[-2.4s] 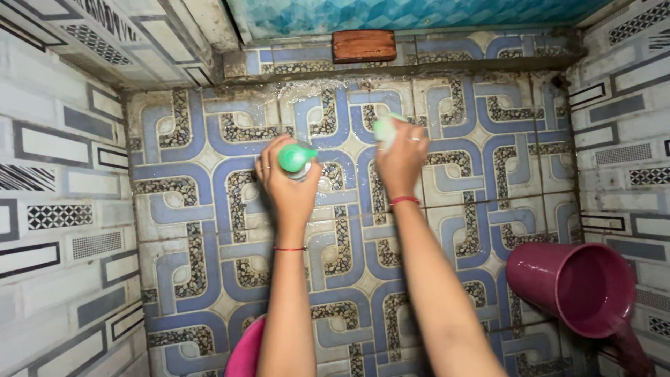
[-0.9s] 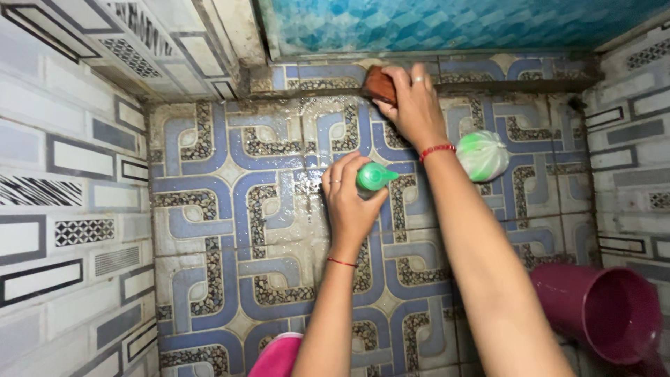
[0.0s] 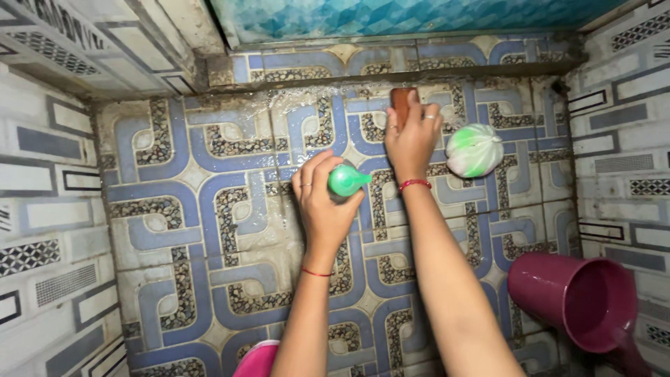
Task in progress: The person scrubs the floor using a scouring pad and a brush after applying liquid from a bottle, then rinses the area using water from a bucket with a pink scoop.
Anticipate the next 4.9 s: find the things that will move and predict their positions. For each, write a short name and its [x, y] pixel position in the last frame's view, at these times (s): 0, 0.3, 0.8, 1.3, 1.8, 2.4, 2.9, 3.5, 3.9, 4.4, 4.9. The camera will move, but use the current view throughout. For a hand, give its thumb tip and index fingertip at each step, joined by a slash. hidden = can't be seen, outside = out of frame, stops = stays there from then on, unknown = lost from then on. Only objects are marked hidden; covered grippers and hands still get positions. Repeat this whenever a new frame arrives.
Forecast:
clear bottle with green nozzle cap: [344, 182] [341, 176] [341, 174] [340, 175] [290, 171] stops
brown wooden scrub brush: [404, 110] [364, 123] [391, 112] [413, 109] [338, 113] [333, 106] [442, 98] [391, 111] [325, 122] [389, 115] [432, 113]
left hand: [358, 187]/[340, 162] [356, 180]/[338, 156] [355, 179]/[337, 155] [352, 179]/[337, 156] [307, 166]/[287, 150] stops
right hand: [389, 111]/[414, 93] [351, 134]/[367, 107] [377, 121]/[387, 100] [397, 110]/[412, 93] [322, 120]/[332, 103] [317, 117]/[325, 102] [425, 101]/[440, 90] [375, 111]/[389, 108] [308, 136]/[317, 117] [374, 122]/[385, 112] [414, 114]/[432, 100]

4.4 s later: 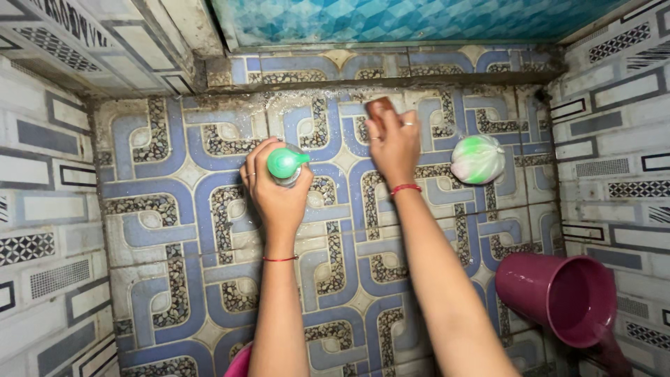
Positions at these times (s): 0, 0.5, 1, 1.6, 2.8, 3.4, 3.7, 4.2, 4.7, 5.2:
clear bottle with green nozzle cap: [284, 165] [283, 165] [285, 165] [285, 164] [282, 167] [228, 186] [234, 189] [259, 189] [288, 184] [289, 185]
brown wooden scrub brush: [382, 117] [423, 116] [353, 123] [347, 122] [424, 110] [299, 114] [252, 124] [277, 116] [410, 112] [462, 113]
left hand: [303, 165]/[282, 147] [303, 165]/[282, 147] [304, 165]/[283, 148] [303, 163]/[282, 147] [302, 168]/[281, 148] [250, 181]/[224, 166] [253, 185]/[227, 170] [279, 187]/[258, 168] [306, 185]/[289, 164] [306, 186]/[290, 166]
right hand: [368, 123]/[379, 113] [406, 116]/[423, 103] [338, 129]/[350, 115] [333, 132]/[342, 113] [406, 112]/[424, 101] [282, 123]/[293, 109] [236, 141]/[239, 121] [261, 129]/[270, 113] [396, 115]/[408, 104] [445, 113]/[464, 102]

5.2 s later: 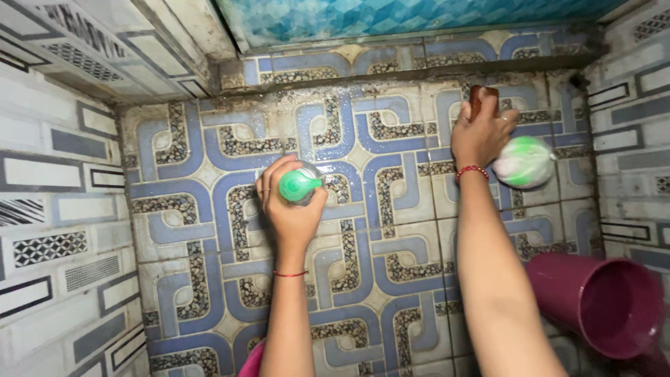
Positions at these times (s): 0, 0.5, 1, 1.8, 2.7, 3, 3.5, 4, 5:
clear bottle with green nozzle cap: [297, 185] [297, 186] [297, 187] [298, 185] [348, 164] stops
brown wooden scrub brush: [482, 105] [401, 110] [322, 134] [423, 99] [502, 90] [481, 92] [390, 111] [386, 117] [480, 88]
left hand: [315, 186]/[297, 167] [316, 186]/[297, 168] [317, 185]/[298, 169] [318, 186]/[302, 168] [361, 169]/[353, 143] stops
right hand: [464, 105]/[484, 93] [386, 115]/[399, 103] [308, 148]/[315, 131] [408, 104]/[422, 94] [484, 91]/[506, 80] [464, 92]/[481, 84] [375, 119]/[384, 106] [370, 124]/[379, 109] [465, 88]/[481, 76]

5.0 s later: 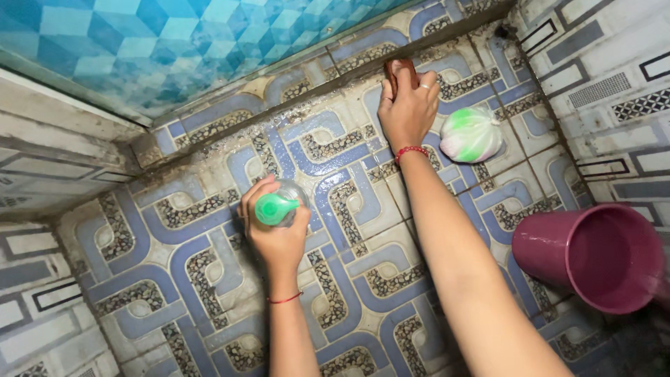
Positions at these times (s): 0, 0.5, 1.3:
brown wooden scrub brush: [401, 79] [440, 68] [347, 122]
right hand: [386, 83]/[397, 67] [423, 70]/[443, 56] [335, 129]/[345, 117]

